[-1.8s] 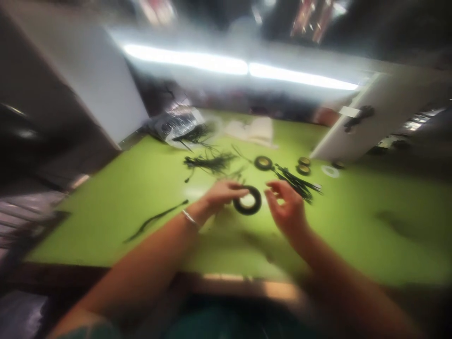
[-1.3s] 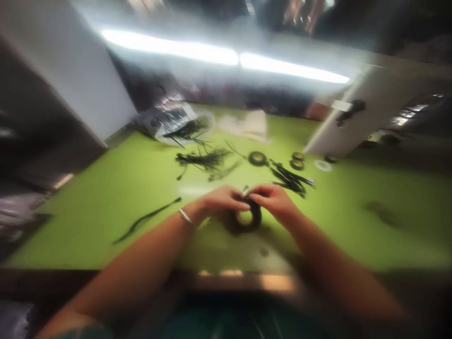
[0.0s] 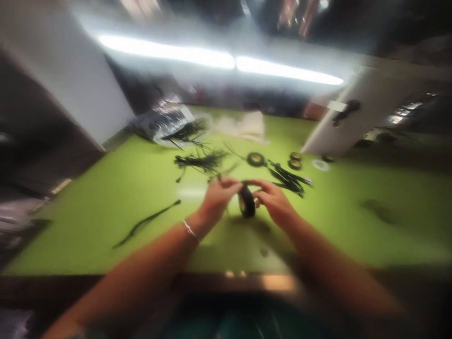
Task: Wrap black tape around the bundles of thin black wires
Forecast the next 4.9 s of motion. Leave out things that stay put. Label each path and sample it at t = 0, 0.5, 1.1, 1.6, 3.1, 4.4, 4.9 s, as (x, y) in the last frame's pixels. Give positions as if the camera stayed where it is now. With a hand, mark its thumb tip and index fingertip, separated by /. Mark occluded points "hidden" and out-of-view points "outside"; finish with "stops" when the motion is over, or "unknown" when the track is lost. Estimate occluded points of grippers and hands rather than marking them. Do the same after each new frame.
black tape roll: (246, 202) (243, 202) (246, 207) (249, 203) (255, 206) (247, 207) (248, 209)
thin black wire bundle: (244, 183) (242, 185) (242, 188) (245, 187) (249, 189) stops
right hand: (255, 191)/(248, 185) (244, 194)/(244, 190) (248, 191)/(248, 191) (249, 190)/(249, 190) (249, 192)/(247, 195) (252, 185)/(251, 194) (249, 189)/(250, 192)

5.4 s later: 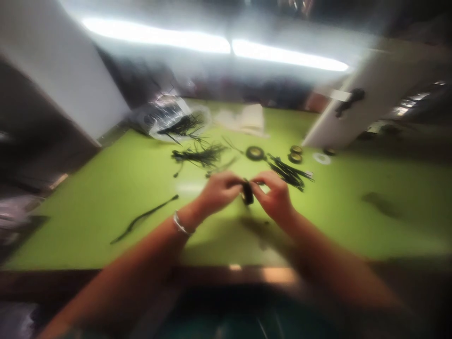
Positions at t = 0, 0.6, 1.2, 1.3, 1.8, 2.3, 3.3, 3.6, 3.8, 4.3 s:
black tape roll: (247, 193) (240, 194) (247, 198) (245, 203) (243, 203) (244, 201) (241, 186) (245, 198) (239, 196) (254, 207)
right hand: (253, 183)/(250, 186) (263, 175)/(257, 170) (252, 186)/(249, 188) (251, 187)/(247, 188) (257, 177)/(256, 189) (250, 188)/(254, 198) (251, 185)/(252, 192) (251, 187)/(256, 196) (251, 188)/(253, 196) (254, 188)/(253, 193)

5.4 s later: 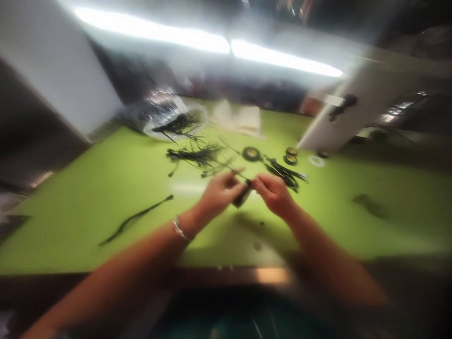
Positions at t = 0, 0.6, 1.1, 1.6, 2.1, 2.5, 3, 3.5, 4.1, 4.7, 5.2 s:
black tape roll: (242, 196) (239, 208) (230, 208) (228, 204) (233, 202) (233, 204) (231, 201) (238, 207) (229, 206) (229, 205) (236, 206)
thin black wire bundle: (242, 176) (236, 182) (235, 182) (236, 182) (235, 183) (234, 182) (236, 182) (237, 180) (235, 178) (238, 182) (238, 184)
left hand: (247, 183)/(249, 178) (245, 187)/(241, 196) (242, 179)/(245, 192) (242, 182)/(242, 189) (247, 190)/(244, 191) (245, 184)/(243, 190) (247, 185)/(243, 187) (250, 193)/(254, 188) (240, 178)/(242, 189) (242, 180)/(242, 188) (251, 191)/(246, 191)
right hand: (252, 179)/(260, 193) (249, 184)/(252, 193) (249, 187)/(246, 189) (246, 186)/(245, 190) (250, 185)/(251, 193) (250, 187)/(248, 191) (248, 187)/(245, 190) (253, 182)/(251, 188) (250, 186)/(241, 187) (249, 185)/(244, 182) (248, 187)/(247, 191)

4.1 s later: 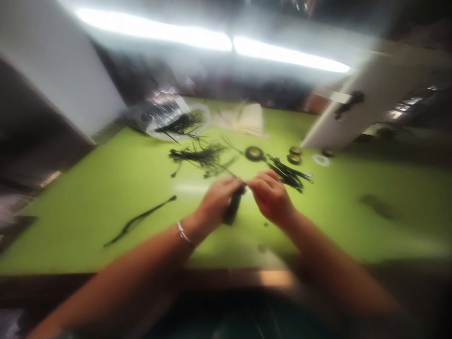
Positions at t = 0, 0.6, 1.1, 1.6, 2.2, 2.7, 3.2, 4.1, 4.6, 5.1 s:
left hand: (243, 178)/(245, 190) (246, 181)/(245, 188) (254, 192)/(249, 191) (249, 188)/(249, 189) (247, 186)/(242, 191) (252, 187)/(248, 190) (242, 199)/(246, 196) (239, 175)/(246, 192) (246, 181)/(247, 192) (245, 191)/(245, 193)

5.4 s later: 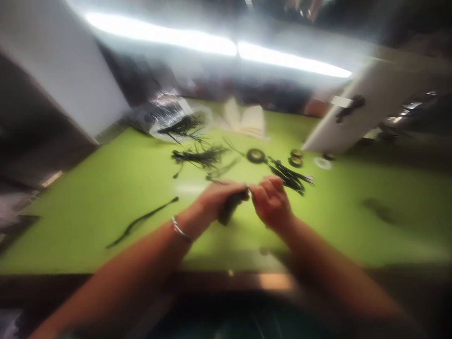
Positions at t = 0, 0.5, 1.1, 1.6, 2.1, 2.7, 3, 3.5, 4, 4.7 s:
left hand: (246, 184)/(248, 195) (251, 188)/(249, 194) (248, 185)/(245, 190) (247, 187)/(245, 193) (254, 193)/(251, 192) (247, 192)/(249, 193) (243, 182)/(241, 191) (249, 189)/(244, 194) stops
right hand: (253, 192)/(247, 191) (251, 192)/(250, 197) (252, 190)/(249, 191) (250, 192)/(246, 194) (254, 189)/(255, 196) (256, 186)/(254, 190) (252, 192)/(247, 189) (249, 193)/(248, 199) (253, 188)/(250, 189) (250, 193)/(247, 196)

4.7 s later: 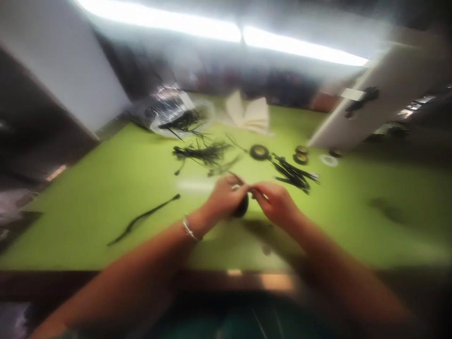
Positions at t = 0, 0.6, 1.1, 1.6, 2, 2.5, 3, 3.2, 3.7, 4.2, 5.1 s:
black tape roll: (239, 205) (237, 204) (236, 207) (232, 209) (239, 209) (242, 207) (238, 209) (238, 209) (232, 210) (229, 205) (234, 204)
left hand: (255, 185)/(251, 190) (251, 188)/(255, 186) (252, 183)/(249, 187) (249, 182)/(241, 190) (252, 190)/(247, 189) (256, 195)/(256, 193) (254, 185)/(255, 191) (254, 188)/(255, 185) (252, 181)/(250, 194) (250, 181)/(247, 188) (249, 183)/(245, 192)
right hand: (254, 191)/(251, 194) (260, 184)/(257, 185) (258, 189)/(250, 186) (255, 190)/(248, 189) (252, 192)/(250, 193) (258, 188)/(256, 190) (262, 188)/(253, 184) (260, 187)/(253, 185) (259, 189)/(253, 191) (253, 189)/(247, 185) (252, 190)/(249, 193)

